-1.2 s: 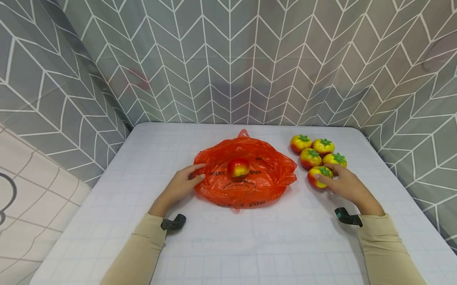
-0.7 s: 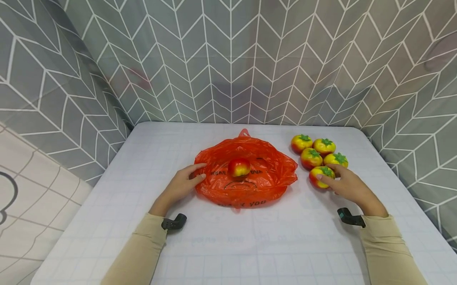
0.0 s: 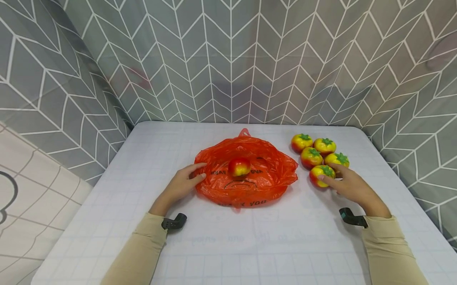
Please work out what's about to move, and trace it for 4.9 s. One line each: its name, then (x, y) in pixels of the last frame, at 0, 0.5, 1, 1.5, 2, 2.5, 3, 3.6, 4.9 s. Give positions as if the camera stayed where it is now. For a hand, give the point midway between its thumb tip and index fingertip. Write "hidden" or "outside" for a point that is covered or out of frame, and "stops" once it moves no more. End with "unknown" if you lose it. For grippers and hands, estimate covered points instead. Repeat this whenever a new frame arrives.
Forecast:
right hand: (325, 172) (333, 171) (324, 159) (300, 155) (277, 152) (256, 157) (243, 161) (236, 163) (228, 163)

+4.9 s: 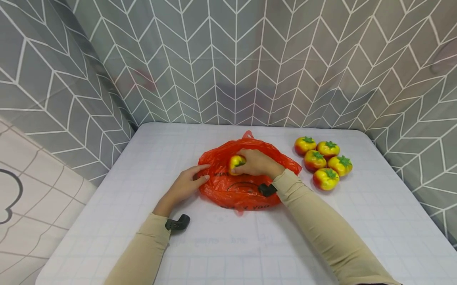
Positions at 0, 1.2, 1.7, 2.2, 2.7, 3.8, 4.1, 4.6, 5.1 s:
red and yellow toy tomato: (239, 165) (253, 155) (266, 153) (277, 152) (295, 154) (336, 163) (344, 165) (355, 172) (357, 179)
right hand: (231, 165) (249, 152) (262, 149) (273, 148) (292, 149) (337, 158) (345, 161) (359, 170) (361, 176)

